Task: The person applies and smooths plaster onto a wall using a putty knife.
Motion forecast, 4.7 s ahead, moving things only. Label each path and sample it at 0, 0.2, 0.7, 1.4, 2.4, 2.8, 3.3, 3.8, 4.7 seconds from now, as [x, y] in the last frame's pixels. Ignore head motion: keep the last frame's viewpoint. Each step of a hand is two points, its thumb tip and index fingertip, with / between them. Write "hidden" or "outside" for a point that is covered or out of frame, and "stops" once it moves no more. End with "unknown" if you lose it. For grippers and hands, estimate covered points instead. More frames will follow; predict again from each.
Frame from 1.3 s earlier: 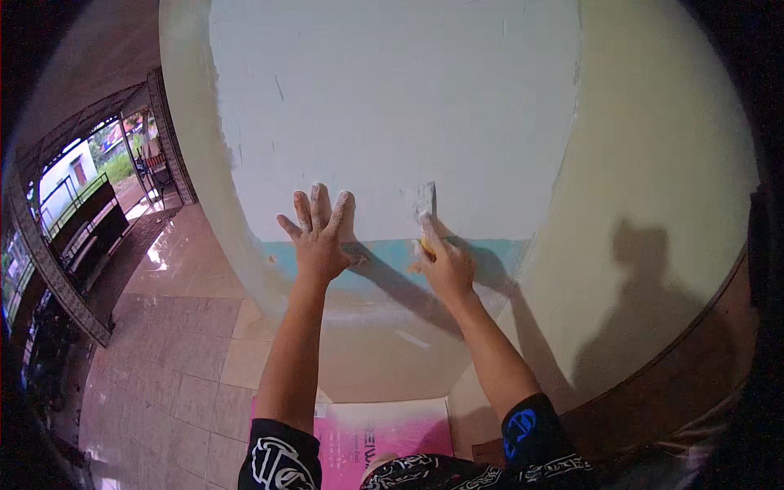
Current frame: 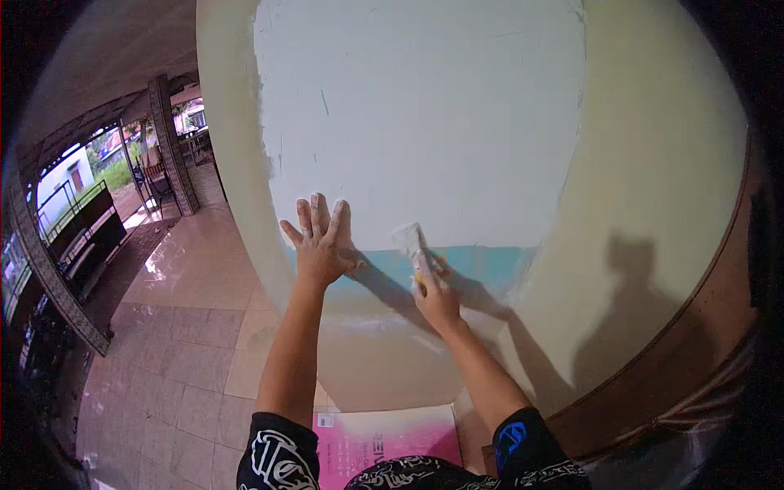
putty knife with yellow handle: [413, 249] [427, 227] [353, 252] [302, 265] [306, 255] [308, 249] [307, 247] [301, 237] [299, 233]
left hand: [360, 262]/[339, 201] [377, 249]/[349, 205] [359, 268]/[349, 240] [307, 286]/[307, 263] [311, 281]/[314, 250] [315, 277]/[314, 256] [311, 280]/[305, 248] [309, 271]/[305, 237] [305, 267]/[300, 236]
right hand: [413, 278]/[420, 250] [416, 263]/[423, 234] [385, 286]/[376, 264] [385, 180]/[366, 152] [383, 179]/[376, 153] [383, 178]/[377, 154] [384, 181]/[374, 153] [401, 177]/[391, 148] [401, 174]/[394, 148]

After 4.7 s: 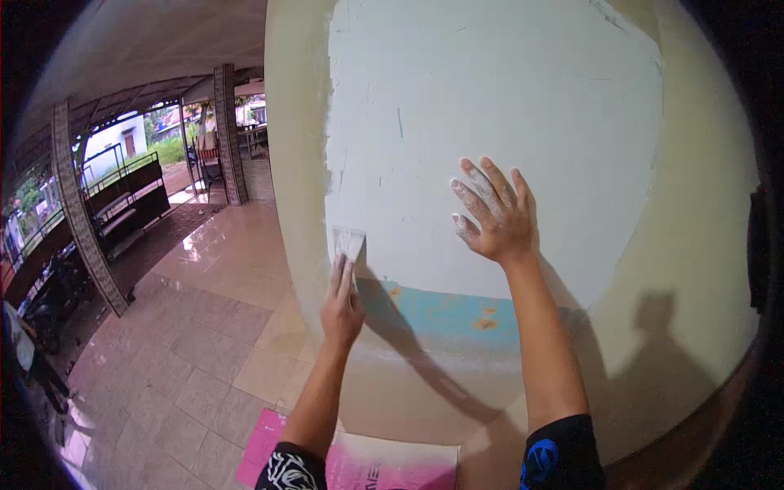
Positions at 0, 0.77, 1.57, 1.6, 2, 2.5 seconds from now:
putty knife with yellow handle: [347, 252] [349, 281] [350, 262] [347, 271] [352, 255] [360, 278]
left hand: [346, 288]/[348, 256] [353, 308]/[353, 278] [352, 295]/[352, 260] [351, 302]/[351, 268] [356, 301]/[356, 263] [368, 309]/[368, 277]

